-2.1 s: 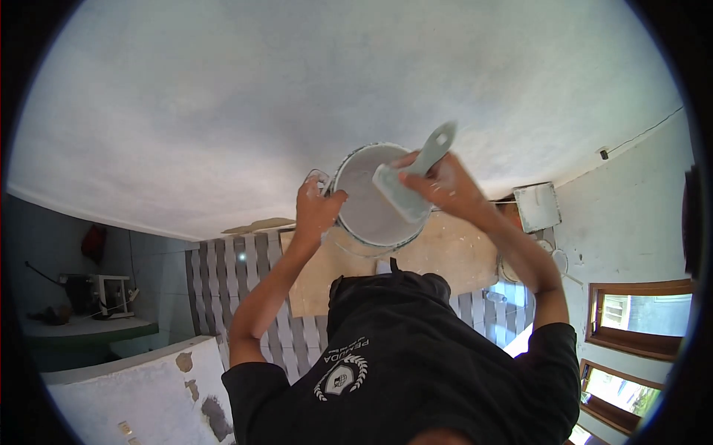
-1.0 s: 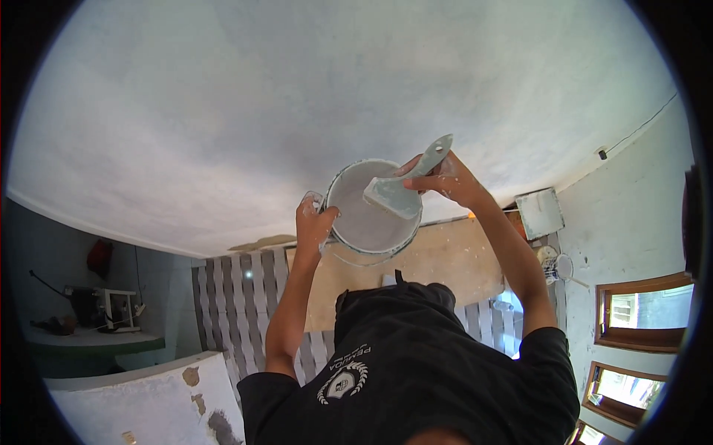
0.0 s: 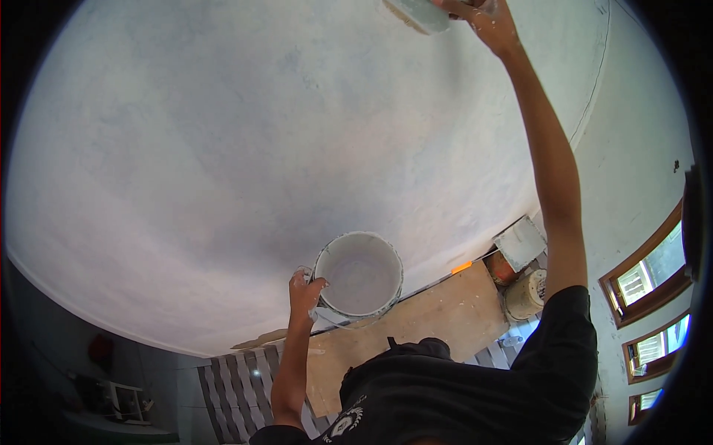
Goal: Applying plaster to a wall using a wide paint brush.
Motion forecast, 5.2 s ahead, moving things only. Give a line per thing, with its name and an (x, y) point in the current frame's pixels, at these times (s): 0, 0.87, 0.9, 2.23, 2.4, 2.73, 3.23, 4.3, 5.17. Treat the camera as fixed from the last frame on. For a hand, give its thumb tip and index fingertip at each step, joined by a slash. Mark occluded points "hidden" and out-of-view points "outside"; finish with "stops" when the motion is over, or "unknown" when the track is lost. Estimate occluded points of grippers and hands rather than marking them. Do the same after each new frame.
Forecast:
white paint bucket: (358, 275) (357, 280) (355, 282) (350, 281) (351, 278) (352, 277) (354, 276) (342, 280) (334, 295)
wide pale green paint brush: (421, 11) outside outside outside (413, 15) outside outside hidden (396, 143)
left hand: (322, 282)/(314, 276) (323, 286)/(315, 280) (322, 287)/(314, 282) (315, 290)/(308, 286) (318, 288)/(310, 284) (320, 288)/(311, 287) (324, 288)/(314, 288) (313, 297)/(304, 298) (302, 307)/(295, 306)
right hand: outside outside outside outside (414, 16)/outside outside outside outside (402, 146)/(395, 137)

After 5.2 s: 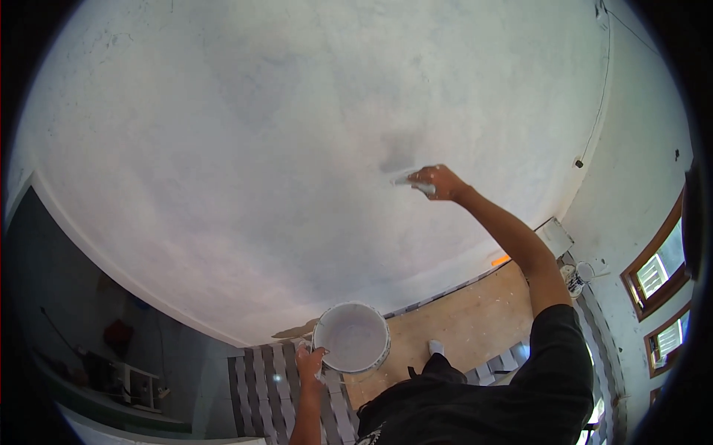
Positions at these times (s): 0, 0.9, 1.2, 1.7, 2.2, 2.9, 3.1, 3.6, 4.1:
white paint bucket: (352, 338) (352, 335) (358, 332) (353, 338) (352, 337) (358, 317) (366, 311) (361, 315) (365, 302)
wide pale green paint brush: (412, 180) (457, 101) (392, 283) (350, 330) (347, 335) (384, 298) (369, 304) (354, 314) (353, 298)
left hand: (321, 350)/(315, 349) (322, 349)/(312, 345) (328, 345)/(321, 345) (328, 349)/(319, 346) (325, 348)/(317, 346) (329, 326)/(322, 325) (336, 317)/(327, 315) (332, 320)/(323, 319) (334, 306)/(326, 303)
right hand: (419, 183)/(411, 173) (455, 98)/(455, 89) (394, 272)/(391, 268) (349, 339)/(348, 334) (352, 345)/(345, 339) (387, 291)/(383, 284) (372, 316)/(367, 305) (362, 323)/(355, 313) (359, 316)/(357, 300)

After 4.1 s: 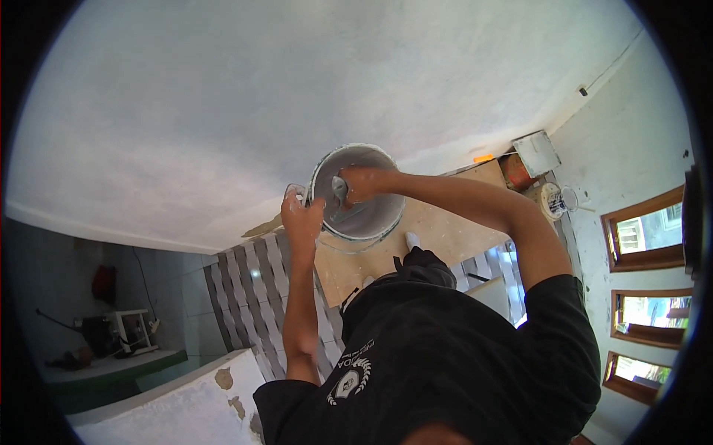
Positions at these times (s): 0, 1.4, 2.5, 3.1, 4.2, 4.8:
white paint bucket: (356, 192) (369, 183) (381, 194) (382, 189) (378, 176) (342, 204)
wide pale green paint brush: (340, 189) (408, 198) (420, 189) (424, 176) hidden outside
left hand: (317, 200)/(306, 197) (324, 182)/(313, 179) (327, 185)/(320, 177) (329, 182)/(319, 175) (326, 177)/(320, 169) (310, 213)/(299, 210)
right hand: (349, 211)/(344, 191) (426, 218)/(409, 208) (432, 198)/(416, 181) (437, 188)/(421, 178) unknown

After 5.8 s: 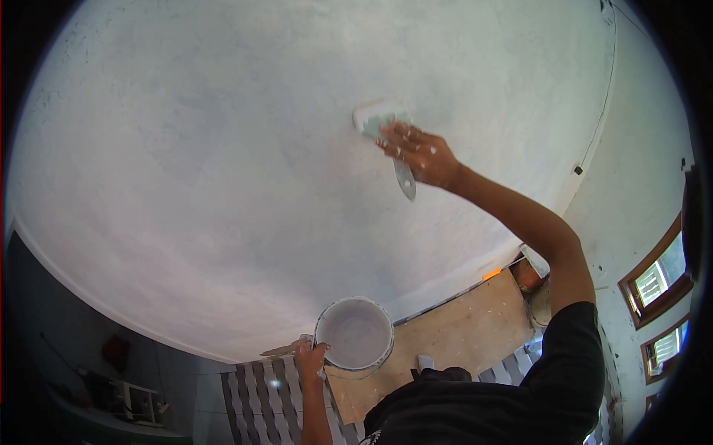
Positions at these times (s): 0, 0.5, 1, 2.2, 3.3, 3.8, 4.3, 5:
white paint bucket: (354, 335) (352, 336) (347, 338) (342, 342) (339, 341) (340, 343) (347, 337) (340, 342)
wide pale green paint brush: (387, 136) (393, 92) hidden hidden hidden (375, 197) (313, 65) (347, 196)
left hand: (327, 345)/(318, 344) (326, 348)/(318, 347) (320, 351)/(312, 347) (312, 354)/(305, 349) (311, 355)/(303, 350) (314, 358)/(305, 355) (318, 353)/(311, 347) (316, 357)/(308, 352)
right hand: (399, 156)/(380, 142) (399, 99)/(383, 94) (366, 16)/outside (387, 49)/(371, 33) unknown

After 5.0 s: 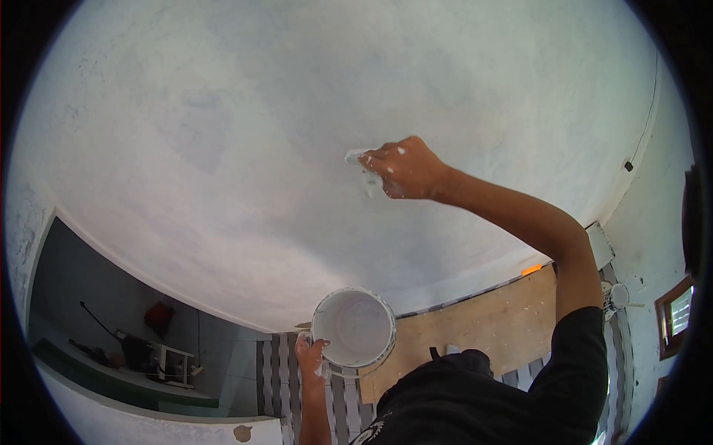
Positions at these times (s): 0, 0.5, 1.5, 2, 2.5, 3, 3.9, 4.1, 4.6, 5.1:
white paint bucket: (353, 327) (353, 328) (344, 333) (341, 340) (328, 349) (337, 353) (342, 340) (341, 339) (335, 341) (328, 334)
wide pale green paint brush: (365, 167) (368, 89) (392, 72) (432, 216) (452, 179) (451, 226) (420, 292) (419, 299) (384, 319) (347, 325)
left hand: (324, 340)/(318, 334) (326, 341)/(319, 334) (319, 346)/(311, 342) (316, 352)/(310, 349) (306, 363)/(300, 360) (316, 369)/(309, 366) (322, 357)/(314, 356) (320, 355)/(312, 355) (313, 354)/(305, 352) (304, 338)/(296, 336)
right hand: (379, 166)/(364, 153) (374, 91)/(372, 81) (379, 75)/(381, 60) (441, 221)/(430, 213) (455, 184)/(453, 176) (449, 226)/(452, 223) (429, 285)/(428, 295) (425, 292)/(424, 300) (393, 315)/(388, 318) (355, 334)/(347, 319)

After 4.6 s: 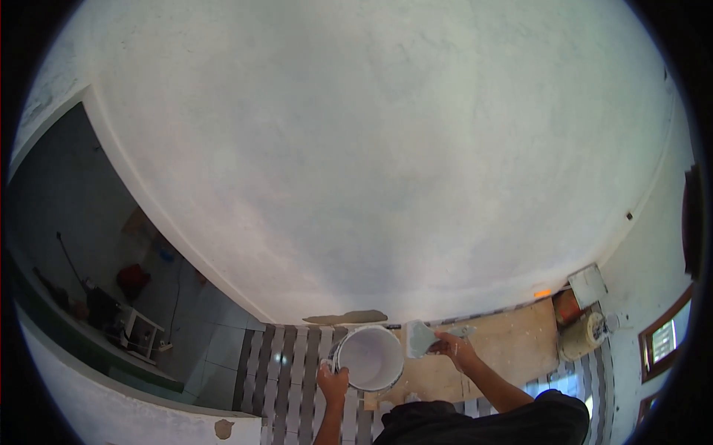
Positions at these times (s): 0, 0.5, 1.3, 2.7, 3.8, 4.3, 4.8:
white paint bucket: (369, 358) (368, 350) (353, 367) (367, 307) (365, 272) (365, 274) (366, 279)
wide pale green paint brush: (430, 338) (404, 343) (351, 377) (380, 285) (389, 241) (386, 249) (390, 255)
left hand: (342, 370)/(332, 367) (338, 353)/(328, 350) (333, 363)/(327, 352) (329, 286)/(329, 273) (324, 252)/(322, 244) stops
right hand: (441, 334)/(434, 337) (413, 354)/(406, 337) (360, 382)/(352, 376) (381, 294)/(380, 276) (393, 247)/(392, 229) (387, 254)/(386, 238) (388, 260)/(391, 242)

